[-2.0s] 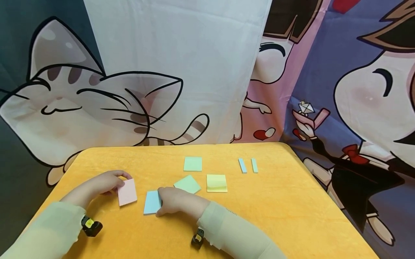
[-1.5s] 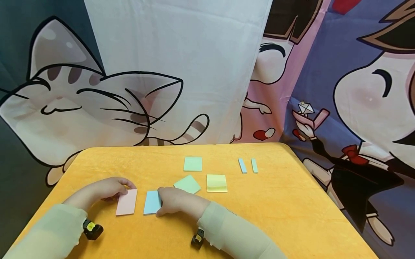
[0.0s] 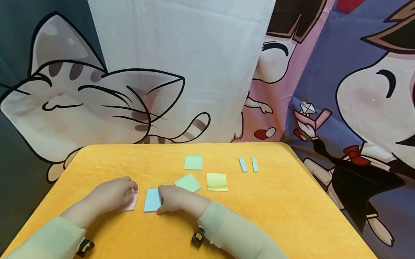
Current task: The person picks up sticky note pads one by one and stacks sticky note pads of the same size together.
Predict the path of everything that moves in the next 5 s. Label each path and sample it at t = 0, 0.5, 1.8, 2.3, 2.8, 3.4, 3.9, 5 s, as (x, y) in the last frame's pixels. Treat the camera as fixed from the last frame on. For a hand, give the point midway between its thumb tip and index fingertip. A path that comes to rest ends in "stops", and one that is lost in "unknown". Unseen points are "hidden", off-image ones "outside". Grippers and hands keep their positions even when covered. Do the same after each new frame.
pink square sticky note pad: (129, 200) (129, 199) (129, 200) (129, 200) (129, 200) (128, 200) (128, 199) (133, 190)
left hand: (133, 196) (129, 208) (128, 201) (125, 211) (128, 200) (123, 192) (125, 196) (128, 183)

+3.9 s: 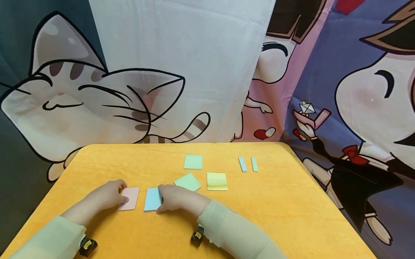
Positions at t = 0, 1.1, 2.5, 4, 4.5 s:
pink square sticky note pad: (128, 199) (134, 189) (152, 198) stops
left hand: (125, 195) (128, 183) (146, 192) stops

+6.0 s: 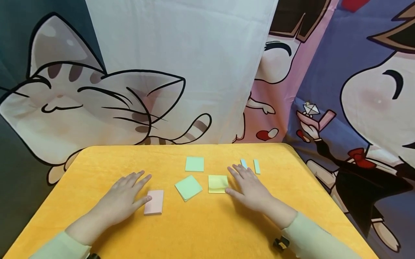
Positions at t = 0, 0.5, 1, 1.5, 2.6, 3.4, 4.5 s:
green square sticky note pad: (188, 188) (188, 188) (188, 188) (190, 188) (191, 187) (193, 189) (200, 206)
left hand: (149, 187) (160, 179) (181, 179) (186, 187) (185, 182) (189, 179) (197, 193)
right hand: (226, 179) (234, 180) (239, 186) unknown

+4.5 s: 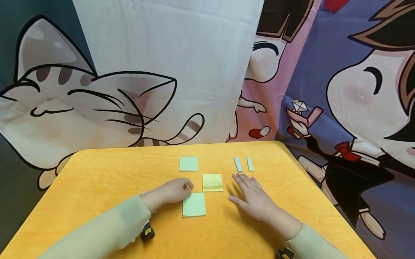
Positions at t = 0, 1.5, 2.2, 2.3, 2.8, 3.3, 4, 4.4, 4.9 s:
left hand: (191, 192) (185, 199) (184, 199) (184, 199) (183, 198) (184, 198) (186, 205) stops
right hand: (231, 187) (199, 213) (200, 211) (200, 211) (200, 208) (200, 210) (201, 197) stops

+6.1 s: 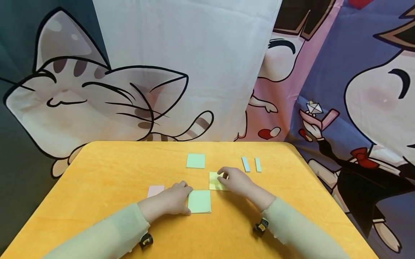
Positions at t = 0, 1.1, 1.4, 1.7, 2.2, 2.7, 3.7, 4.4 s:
yellow square sticky note pad: (219, 181) (219, 181) (219, 181) (220, 181) (219, 178) (226, 180) (238, 198) (236, 197)
right hand: (217, 177) (223, 181) (224, 181) (224, 180) (224, 171) (232, 174) (243, 191) (241, 191)

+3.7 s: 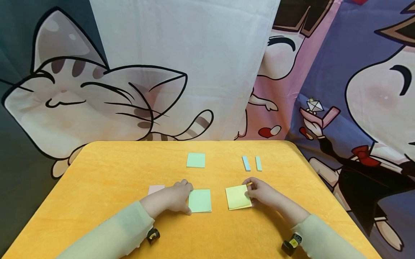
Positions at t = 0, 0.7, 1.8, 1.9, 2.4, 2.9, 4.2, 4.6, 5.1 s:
right hand: (243, 190) (242, 190) (237, 195) (235, 198) (235, 206) (234, 204) (233, 202) (238, 190) (239, 192)

